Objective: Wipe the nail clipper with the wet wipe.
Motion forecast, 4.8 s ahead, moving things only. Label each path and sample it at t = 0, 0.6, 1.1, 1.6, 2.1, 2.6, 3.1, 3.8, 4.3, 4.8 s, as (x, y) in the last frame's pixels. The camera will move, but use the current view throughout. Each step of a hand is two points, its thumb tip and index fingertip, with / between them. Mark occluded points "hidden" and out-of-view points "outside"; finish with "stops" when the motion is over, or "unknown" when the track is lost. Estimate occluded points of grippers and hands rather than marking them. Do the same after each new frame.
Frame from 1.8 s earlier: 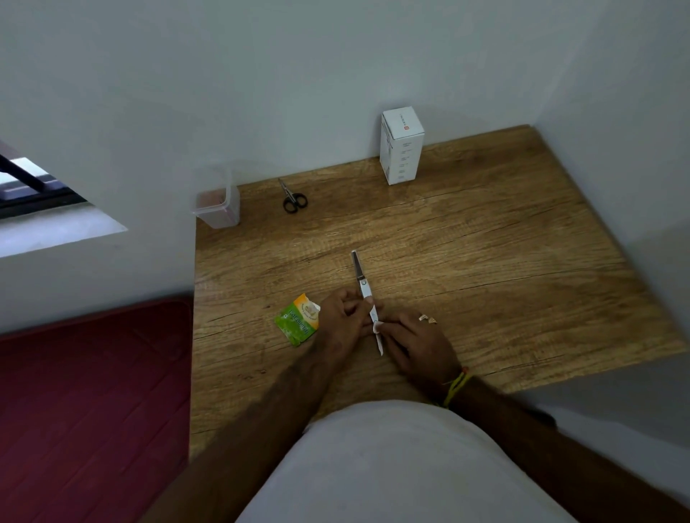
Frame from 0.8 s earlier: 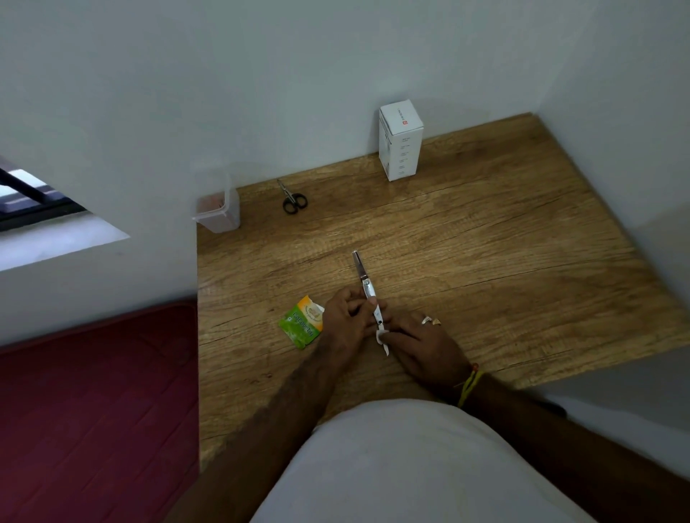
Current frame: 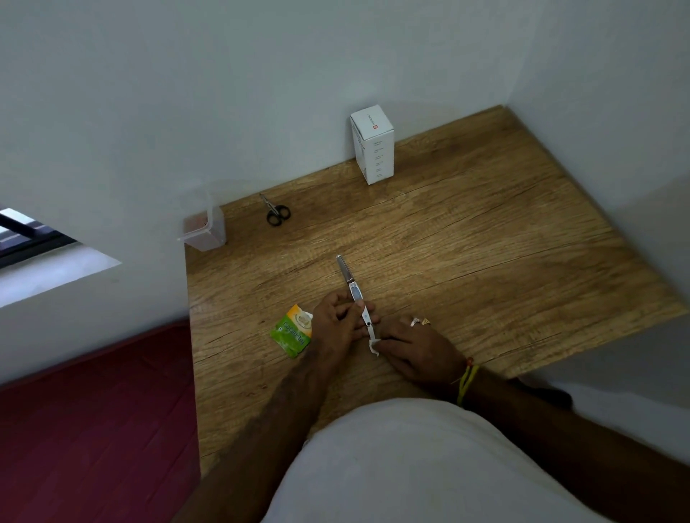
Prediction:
metal nail clipper with yellow lever: (360, 303) (360, 303) (361, 302) (360, 301) (359, 302) (360, 304) (382, 293) (368, 294) (363, 303) (360, 312)
small white wet wipe: (373, 346) (373, 356) (373, 349) (370, 334) (384, 299) (354, 289) (385, 263) (366, 263) (357, 270) (361, 276)
left hand: (361, 301)/(359, 296) (361, 300)/(359, 296) (361, 301)/(359, 296) (361, 302)/(360, 297) (360, 307)/(367, 303) (361, 314)/(372, 314) (358, 320)/(365, 298) (357, 305)/(372, 298) (360, 306)/(374, 305) (357, 330)/(357, 320)
right hand: (382, 349)/(374, 342) (382, 358)/(375, 351) (381, 351)/(376, 345) (377, 339)/(372, 332) (391, 300)/(386, 297) (360, 290)/(357, 286) (389, 270)/(385, 265) (371, 268)/(363, 266) (361, 274)/(356, 273) (367, 278)/(363, 275)

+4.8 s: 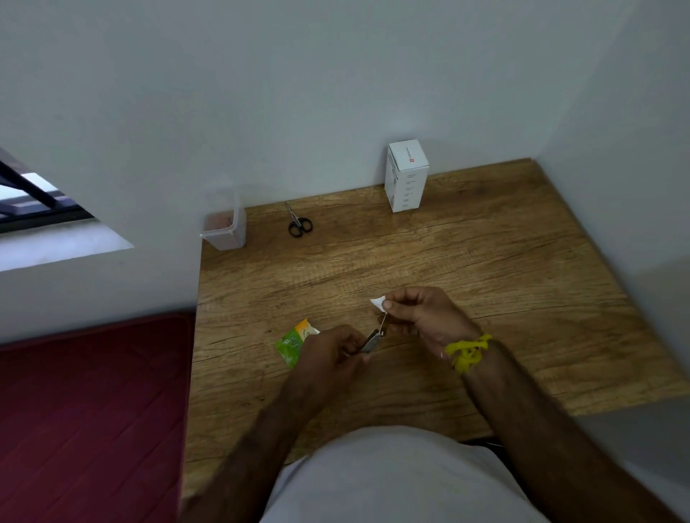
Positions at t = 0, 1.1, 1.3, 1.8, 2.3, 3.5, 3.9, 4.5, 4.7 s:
metal nail clipper with yellow lever: (372, 340) (354, 309) (354, 307) (348, 311) (334, 306) (337, 317) (337, 314) (336, 297) (337, 301)
small white wet wipe: (378, 303) (370, 290) (376, 295) (360, 299) (349, 299) (343, 309) (340, 311) (337, 301) (338, 300)
left hand: (367, 357)/(369, 347) (360, 327)/(357, 306) (345, 327)/(347, 298) (356, 327)/(355, 311) (346, 319)/(342, 309) (348, 326)/(339, 313) (346, 327)/(337, 310) (348, 311)/(332, 293) (346, 315)/(335, 294)
right hand: (384, 306)/(380, 303) (386, 295)/(376, 286) (381, 300)/(380, 296) (364, 305)/(364, 299) (353, 305)/(350, 297) (353, 310)/(345, 306) (354, 315)/(344, 306) (350, 303)/(343, 297) (352, 303)/(345, 296)

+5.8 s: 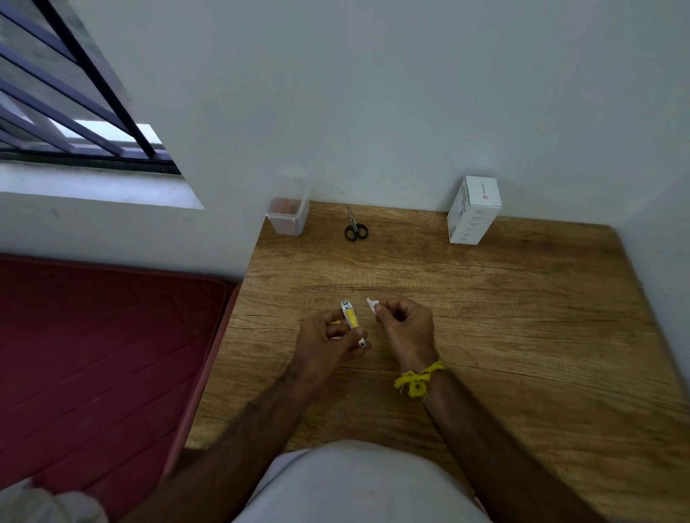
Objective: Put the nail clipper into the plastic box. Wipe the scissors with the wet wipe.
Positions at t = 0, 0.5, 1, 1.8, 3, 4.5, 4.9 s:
metal nail clipper with yellow lever: (353, 321) (308, 278) (291, 196) (295, 212) hidden hidden hidden
small white wet wipe: (373, 305) (353, 272) (355, 269) (384, 251) (432, 341) (398, 346) (398, 349)
small black-handled scissors: (355, 225) (355, 225) (355, 225) (357, 224) (405, 359) (397, 376) (399, 379)
left hand: (363, 332)/(353, 312) (308, 284)/(304, 277) (285, 209)/(277, 201) (369, 224)/(341, 218) (419, 383)/(401, 367) (403, 382)/(404, 372) (404, 385)/(407, 375)
right hand: (377, 306)/(375, 303) (354, 270)/(357, 269) (356, 268)/(359, 267) (389, 254)/(387, 253) (436, 345)/(435, 343) (407, 353)/(402, 345) (406, 354)/(401, 348)

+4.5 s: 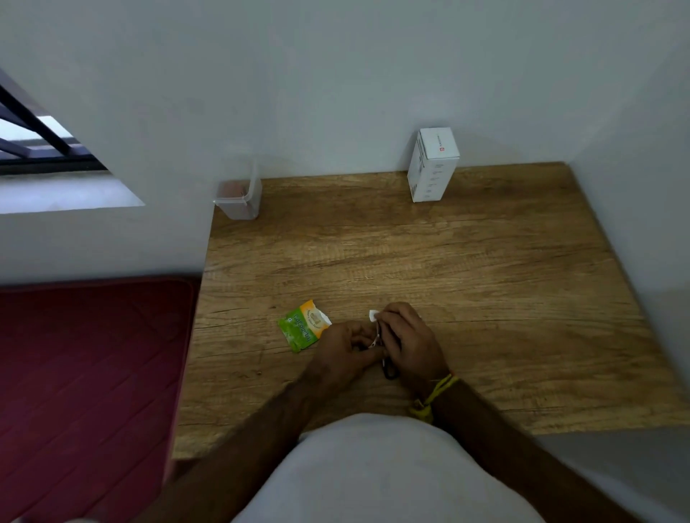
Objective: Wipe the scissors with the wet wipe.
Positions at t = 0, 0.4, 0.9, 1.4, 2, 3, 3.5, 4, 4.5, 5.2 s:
small white wet wipe: (374, 316) (375, 319) (375, 319) (376, 323) (378, 327) (377, 320) (378, 336) (381, 338) (381, 339) (390, 346)
left hand: (385, 350)/(384, 340) (386, 352)/(387, 342) (386, 350)/(385, 342) (388, 360)/(380, 325) (387, 359)/(381, 321) (388, 360)/(380, 323) (390, 358)/(381, 320) (387, 359)/(382, 320) (383, 348)/(382, 318) (387, 336)/(380, 328)
right hand: (384, 321)/(379, 314) (384, 322)/(378, 317) (385, 323)/(378, 317) (388, 329)/(381, 320) (383, 337)/(380, 325) (384, 339)/(380, 325) (390, 343)/(383, 334) (394, 345)/(389, 335) (393, 346)/(385, 337) (397, 351)/(393, 343)

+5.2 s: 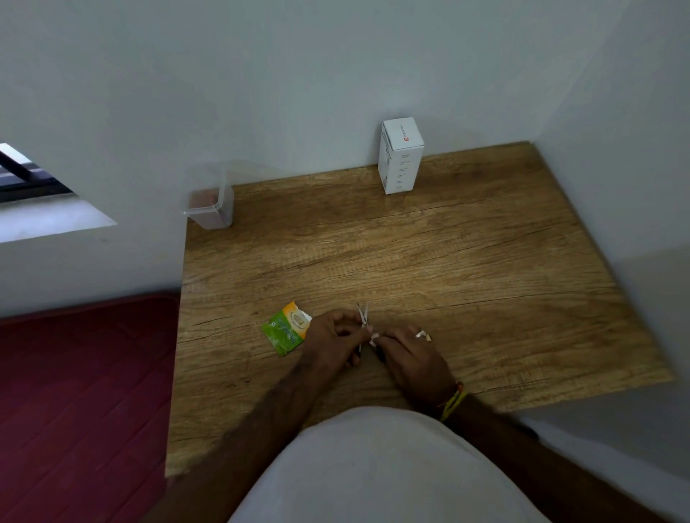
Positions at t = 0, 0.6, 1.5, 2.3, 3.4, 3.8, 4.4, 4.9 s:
small white wet wipe: (374, 339) (373, 342) (386, 351) (378, 342) (379, 342) (384, 345) (375, 309) (367, 313)
right hand: (382, 343)/(378, 335) (382, 347)/(377, 339) (395, 356)/(390, 347) (386, 341)/(382, 333) (389, 347)/(384, 338) (392, 351)/(386, 346) (385, 316)/(380, 308) (378, 318)/(374, 310)

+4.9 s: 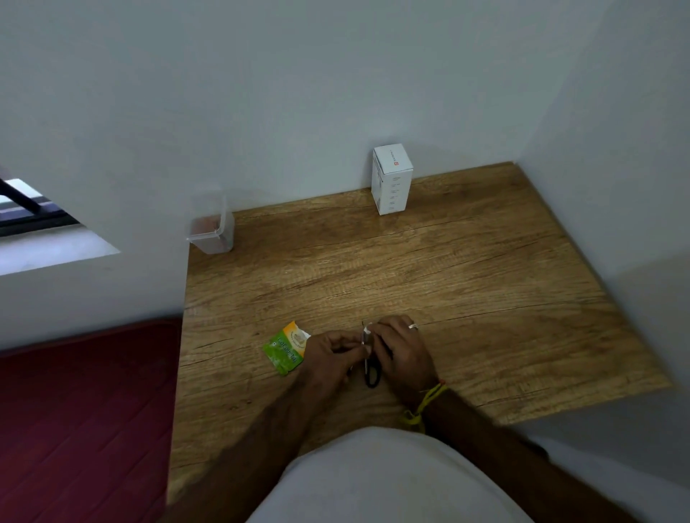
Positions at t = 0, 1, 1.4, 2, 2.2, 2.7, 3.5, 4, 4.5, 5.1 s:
small white wet wipe: (367, 330) (369, 325) (367, 328) (368, 328) (370, 330) (360, 342) (359, 340) (356, 344) (361, 337) (358, 344)
small black-handled scissors: (367, 355) (368, 355) (367, 354) (369, 353) (366, 350) (361, 347) (360, 345) (359, 339) (361, 333) (358, 334)
left hand: (368, 349)/(367, 342) (374, 361)/(367, 346) (373, 361)/(367, 346) (374, 359)/(369, 345) (373, 354)/(365, 339) (354, 347)/(362, 335) (348, 350)/(358, 331) (347, 341)/(358, 332) (357, 332)/(358, 329) (353, 329)/(353, 333)
right hand: (377, 334)/(373, 327) (379, 332)/(375, 324) (373, 331)/(372, 328) (376, 336)/(371, 329) (380, 334)/(375, 327) (368, 343)/(364, 338) (367, 349)/(362, 342) (364, 350)/(359, 344) (370, 345)/(362, 337) (366, 350)/(362, 345)

